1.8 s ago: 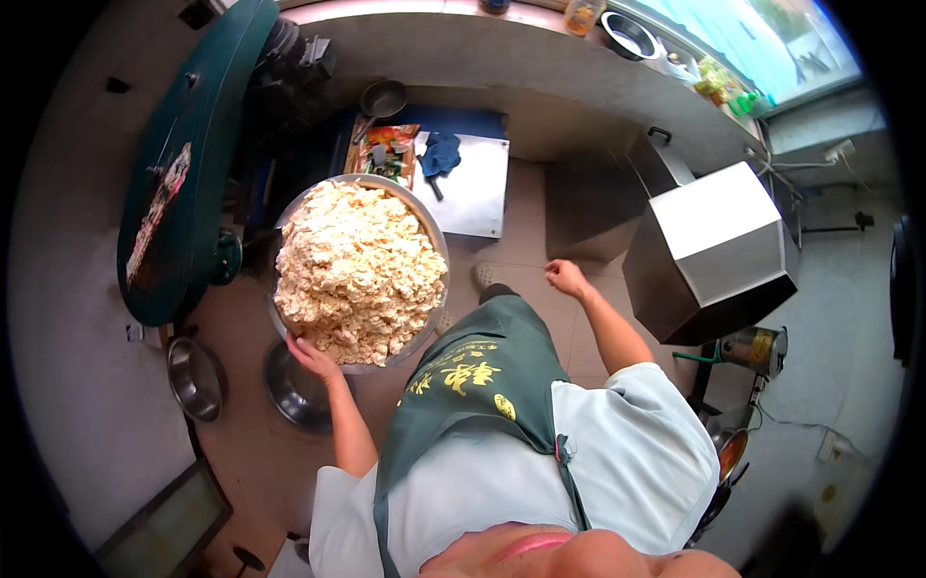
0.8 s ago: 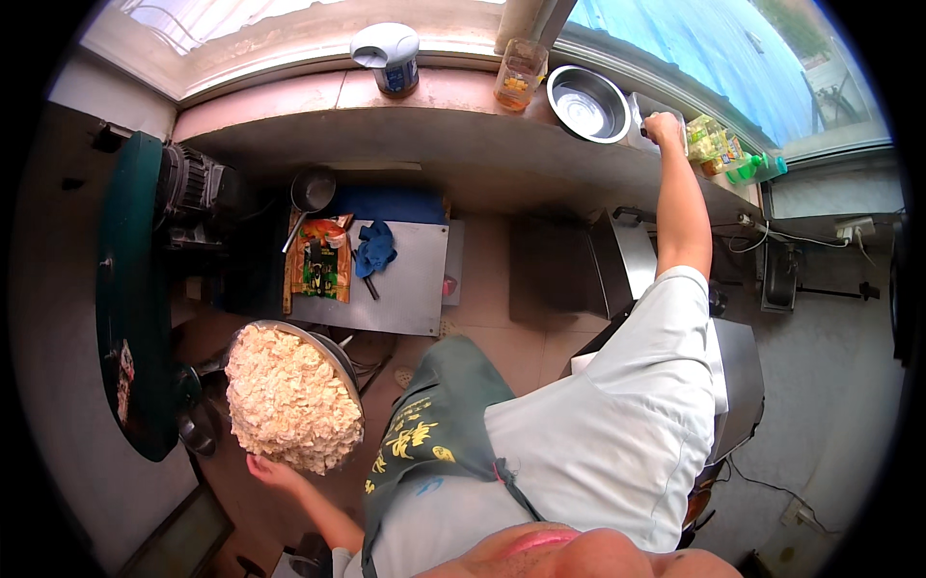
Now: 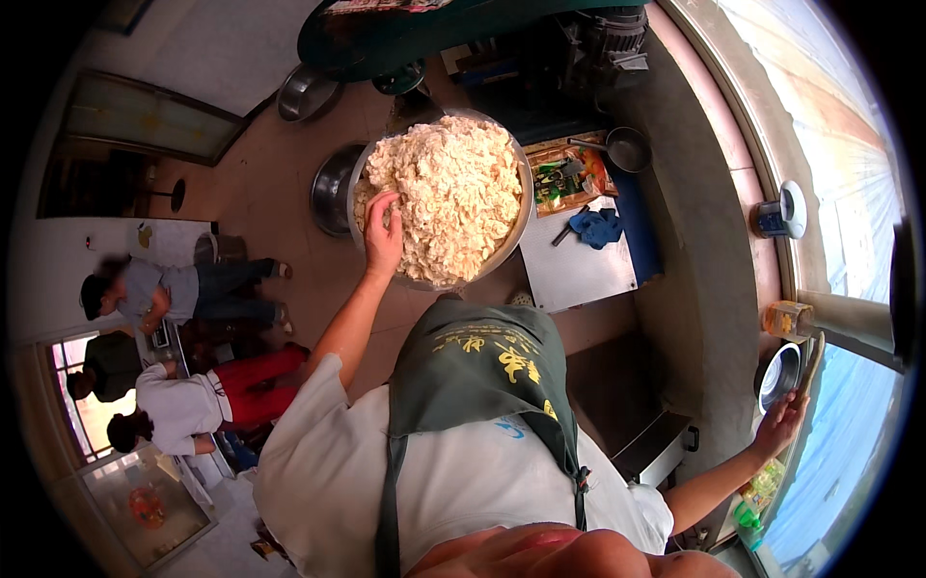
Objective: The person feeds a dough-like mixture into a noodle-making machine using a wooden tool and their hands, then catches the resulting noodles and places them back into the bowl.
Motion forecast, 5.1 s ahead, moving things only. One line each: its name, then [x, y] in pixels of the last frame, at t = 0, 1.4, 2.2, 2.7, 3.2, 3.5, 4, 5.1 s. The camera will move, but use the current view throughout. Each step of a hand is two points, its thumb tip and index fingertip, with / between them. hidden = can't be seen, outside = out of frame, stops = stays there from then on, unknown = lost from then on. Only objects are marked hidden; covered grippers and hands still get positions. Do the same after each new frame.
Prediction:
wooden stick: [809, 370] [490, 154] [465, 126] [470, 132] [464, 122] [460, 123] [417, 128] [422, 114]
left hand: [396, 211]/[395, 197] [425, 155]/[426, 144] [420, 133]/[424, 128] [414, 120]/[417, 115] [419, 127]/[419, 113] [426, 149]/[426, 134] [428, 138]/[422, 128] [428, 139]/[428, 134]
right hand: [805, 401]/[799, 387] [476, 174]/[483, 181] [466, 139]/[481, 141] [473, 144]/[487, 146] [465, 132]/[475, 130] [464, 133]/[473, 132] [418, 136]/[423, 127] [422, 129]/[425, 124]

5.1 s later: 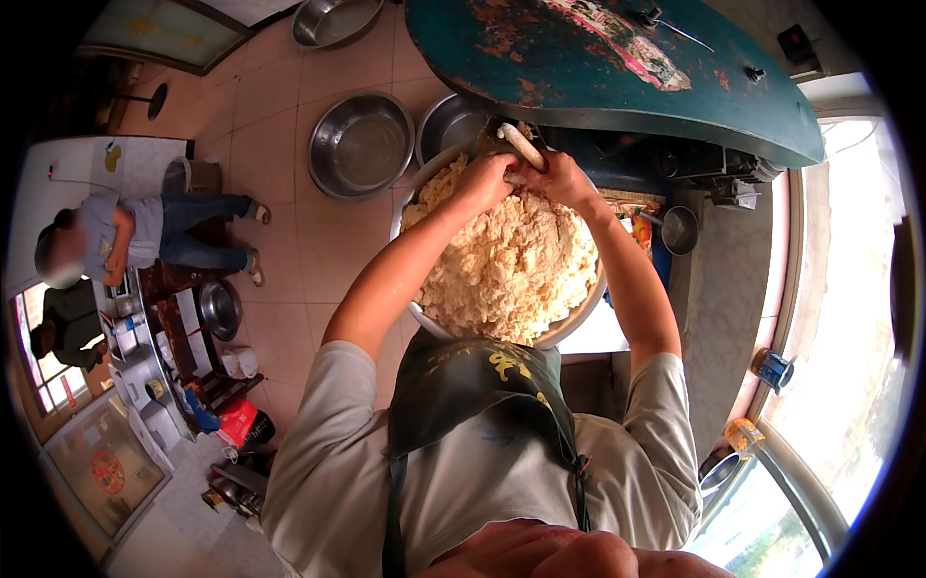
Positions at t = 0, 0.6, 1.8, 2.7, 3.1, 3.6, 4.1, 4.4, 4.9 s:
wooden stick: [524, 147] [622, 345] [549, 170] [521, 130] [540, 159] [538, 184] [530, 162] [525, 165] [527, 151]
left hand: [520, 181]/[520, 172] [502, 182]/[530, 177] [485, 148]/[506, 134] [511, 176]/[520, 168] [512, 177]/[512, 171] [507, 159]/[503, 152] [505, 128]/[506, 122] [501, 158]/[510, 141] [490, 149]/[504, 136]
right hand: [522, 172]/[523, 161] [608, 353]/[614, 359] [555, 177]/[569, 177] [514, 135]/[526, 129] [545, 164]/[557, 167] [550, 197]/[559, 201] [539, 171]/[550, 175] [533, 170]/[546, 178] [530, 155]/[544, 163]

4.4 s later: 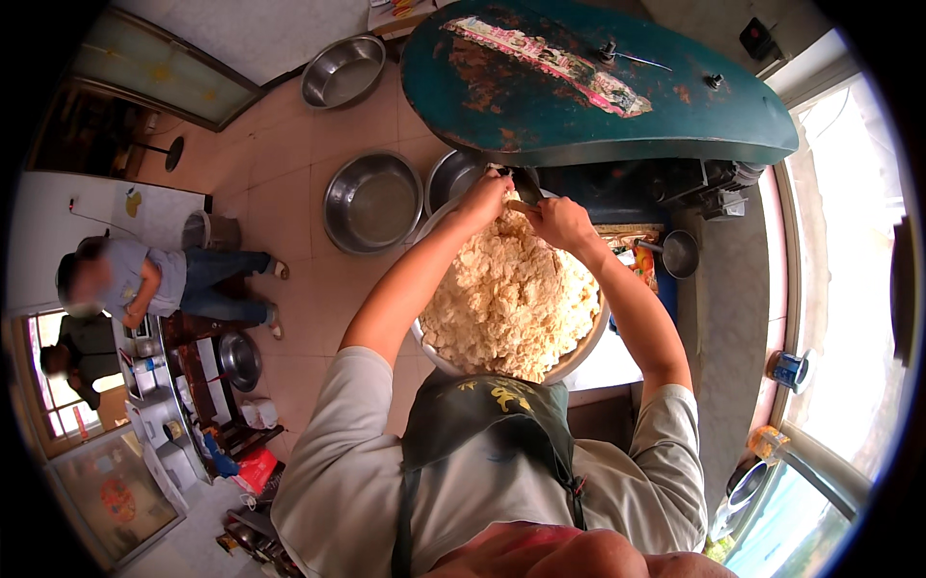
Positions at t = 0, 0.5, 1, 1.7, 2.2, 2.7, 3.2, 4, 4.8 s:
wooden stick: [522, 208] [524, 195] [516, 178] [533, 204] [527, 208] [518, 183] [519, 184] [522, 174] [527, 177]
left hand: [502, 205]/[509, 188] [490, 197]/[502, 183] [509, 259]/[523, 237] [501, 207]/[507, 198] [497, 191]/[496, 171] [494, 204]/[509, 190] [507, 234]/[520, 224] [563, 242]/[551, 234] [537, 245]/[547, 228]
right hand: [530, 212]/[543, 218] [527, 198]/[541, 204] [516, 182]/[530, 190] [532, 207]/[549, 214] [533, 212]/[549, 218] [514, 186]/[530, 191] [517, 183]/[533, 188] [513, 169]/[540, 168] [523, 177]/[545, 184]

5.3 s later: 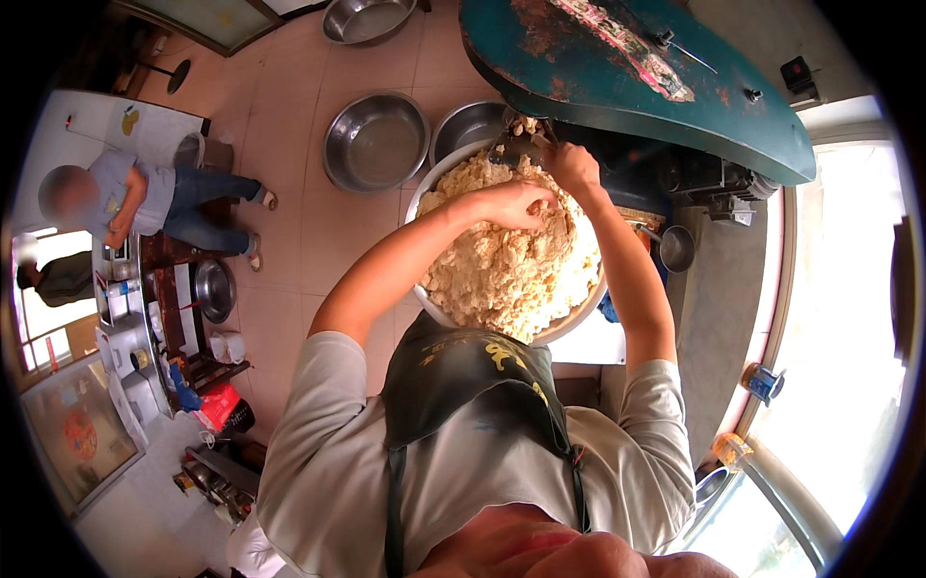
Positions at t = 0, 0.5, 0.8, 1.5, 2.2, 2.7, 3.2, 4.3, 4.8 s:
wooden stick: [543, 144] [527, 139] [556, 162] [554, 193] [544, 152] [544, 147] [547, 136] stops
left hand: [540, 214]/[554, 204] [533, 193]/[548, 190] [534, 181]/[549, 180] [532, 146]/[544, 144] [526, 133]/[538, 122] [513, 168]/[524, 154] [524, 173]/[534, 168] [548, 163]/[544, 164] [537, 167]/[538, 162]
right hand: [541, 138]/[558, 152] [524, 141]/[544, 147] [556, 165]/[568, 175] [557, 202]/[569, 213] [543, 162]/[557, 168] [544, 145]/[561, 151] [544, 136]/[563, 145] [542, 137]/[563, 144] [551, 138]/[571, 145]

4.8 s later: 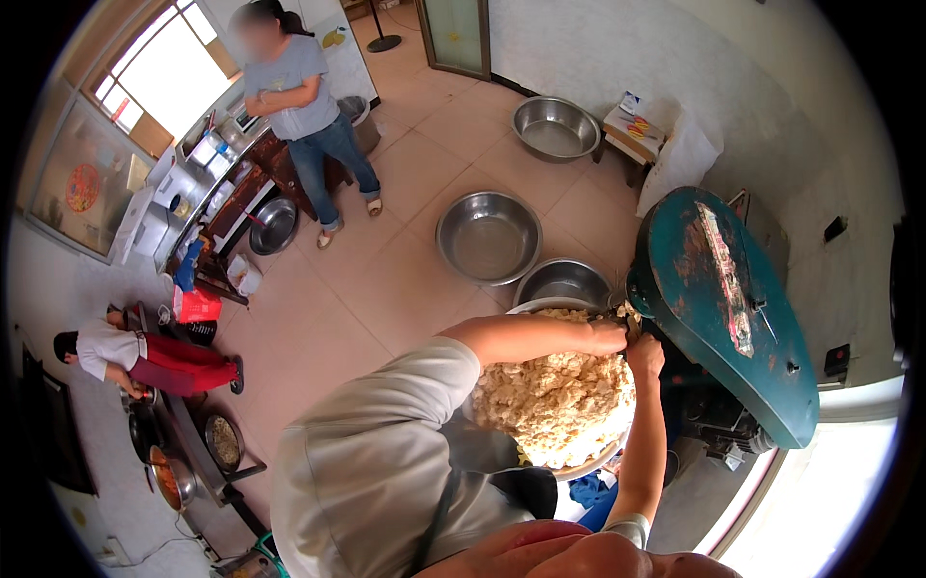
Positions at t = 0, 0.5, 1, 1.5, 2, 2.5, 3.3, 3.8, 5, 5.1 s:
wooden stick: [634, 327] [636, 326] [628, 320] [639, 360] [639, 372] [622, 351] [633, 351] [631, 355] [623, 328] [626, 329]
left hand: [608, 347]/[611, 343] [606, 337]/[607, 333] [605, 328]/[609, 321] [608, 384]/[616, 370] [599, 411]/[613, 390] [601, 376]/[604, 364] [597, 382]/[611, 364] [620, 345]/[627, 323] [585, 389]/[590, 379] [583, 383]/[587, 377]
right hand: [631, 332]/[640, 345] [626, 326]/[634, 337] [628, 321]/[627, 332] [639, 371]/[639, 381] [635, 383]/[623, 386] [619, 364]/[613, 370] [630, 370]/[621, 366] [631, 368]/[624, 376] [622, 334]/[625, 349] [622, 335]/[626, 349]

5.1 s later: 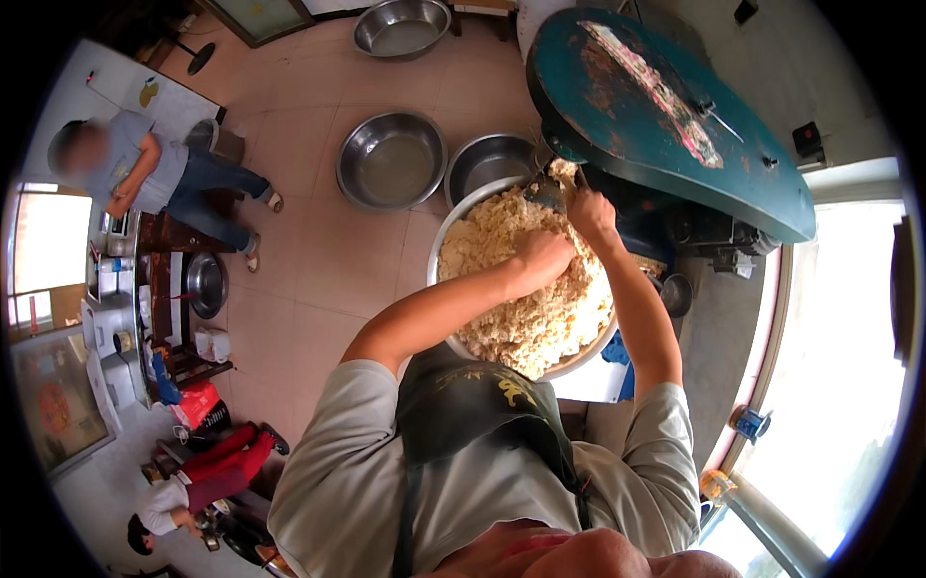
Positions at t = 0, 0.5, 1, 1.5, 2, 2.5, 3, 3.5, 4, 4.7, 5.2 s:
wooden stick: [569, 185] [571, 177] [584, 195] [573, 182] [560, 169] [576, 194] [587, 197] [573, 197] [565, 187] [579, 190] [572, 194]
left hand: [552, 263]/[553, 255] [562, 250]/[563, 239] [563, 225]/[567, 219] [569, 234]/[569, 227] [556, 227]/[556, 209] [557, 193]/[553, 183] [589, 288]/[586, 270] [581, 256]/[577, 252] [552, 240]/[548, 232] [557, 185]/[555, 180] [526, 196]/[521, 193]

